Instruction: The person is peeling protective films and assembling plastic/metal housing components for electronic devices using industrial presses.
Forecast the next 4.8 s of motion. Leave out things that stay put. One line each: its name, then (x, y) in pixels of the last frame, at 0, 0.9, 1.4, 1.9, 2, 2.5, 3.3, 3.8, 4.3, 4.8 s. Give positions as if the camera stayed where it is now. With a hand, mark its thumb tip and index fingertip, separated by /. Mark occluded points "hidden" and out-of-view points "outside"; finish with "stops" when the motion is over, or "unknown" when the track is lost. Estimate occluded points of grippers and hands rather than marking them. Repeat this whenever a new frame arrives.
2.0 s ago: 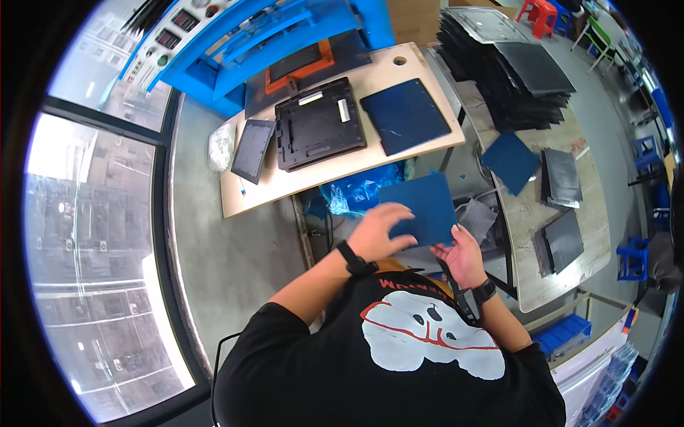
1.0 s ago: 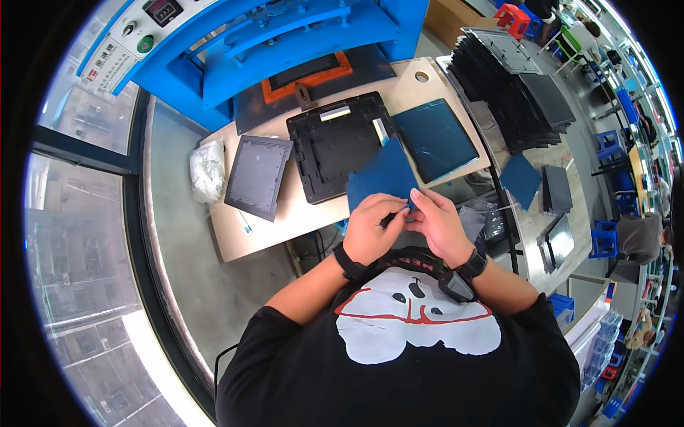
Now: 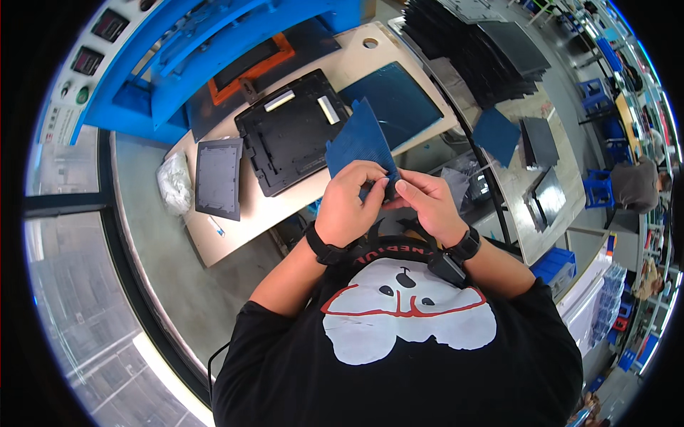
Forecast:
dark gray mesh sheet: (361, 144) (449, 163) (451, 180) (457, 195) (458, 196) (459, 190) (464, 193) (470, 200) (478, 206) (487, 201)
blue protective film: (359, 142) (463, 153) (465, 158) (463, 171) (462, 171) (463, 156) (468, 173) (466, 190) (487, 190) (497, 183)
left hand: (383, 183)/(382, 178) (470, 179)/(470, 175) (478, 180)/(468, 179) (464, 170)/(455, 172) (460, 172)/(452, 173) (460, 172)/(467, 162) (479, 160)/(473, 161) (489, 165)/(476, 166) (498, 163)/(486, 171) (503, 150)/(490, 159)
right hand: (402, 182)/(386, 169) (473, 210)/(472, 208) (481, 215)/(479, 216) (486, 217)/(486, 219) (487, 218)/(486, 220) (479, 211)/(478, 212) (487, 215)/(486, 216) (489, 222)/(489, 222) (500, 230)/(500, 231) (511, 227)/(512, 229)

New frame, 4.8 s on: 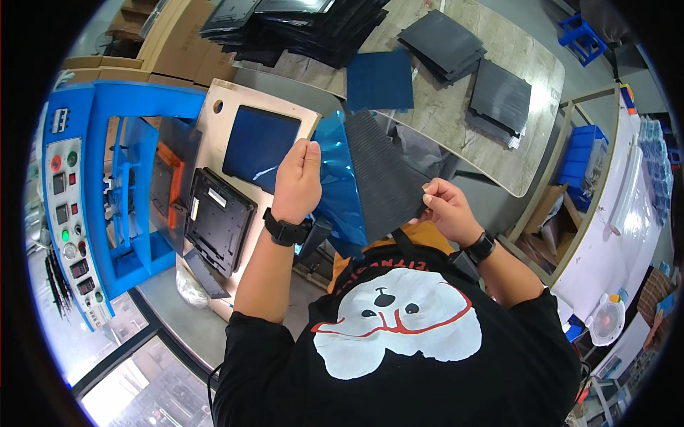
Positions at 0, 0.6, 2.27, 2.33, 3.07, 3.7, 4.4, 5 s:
dark gray mesh sheet: (385, 179) (394, 193) (214, 210) (217, 207) (224, 217) (218, 222) stops
blue protective film: (339, 181) (333, 207) hidden hidden hidden hidden hidden hidden
left hand: (316, 143)/(315, 162) (296, 182)/(297, 198) (311, 291)/(314, 292) (309, 299)/(312, 299) (301, 291)/(304, 291) (232, 269)/(227, 268) (234, 264)/(227, 263) (235, 259)/(224, 261)
right hand: (425, 196)/(427, 198) (441, 203)/(444, 204) (230, 237)/(230, 234) (233, 237)/(233, 235) (233, 256)/(241, 257) (203, 179)/(200, 172) (170, 202)/(171, 196) (167, 192)/(167, 188)

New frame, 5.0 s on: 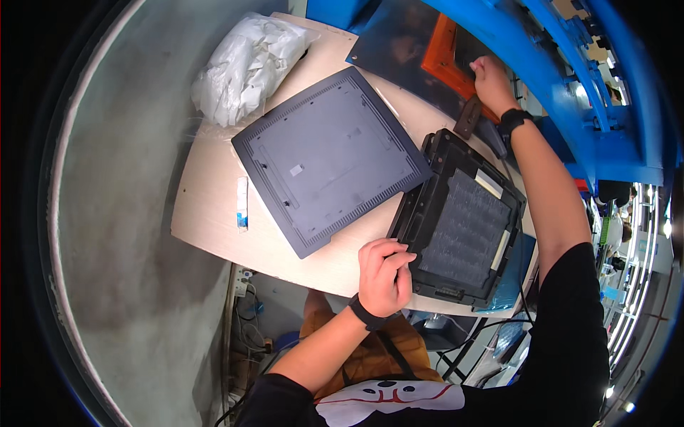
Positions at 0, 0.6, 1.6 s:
smooth black housing panel: (486, 66) (494, 95) (580, 352)
left hand: (402, 266)/(411, 256) (392, 262)/(400, 257) (350, 212)/(355, 199)
right hand: (472, 66)/(475, 68) (477, 117)/(472, 94) (567, 375)/(567, 374)

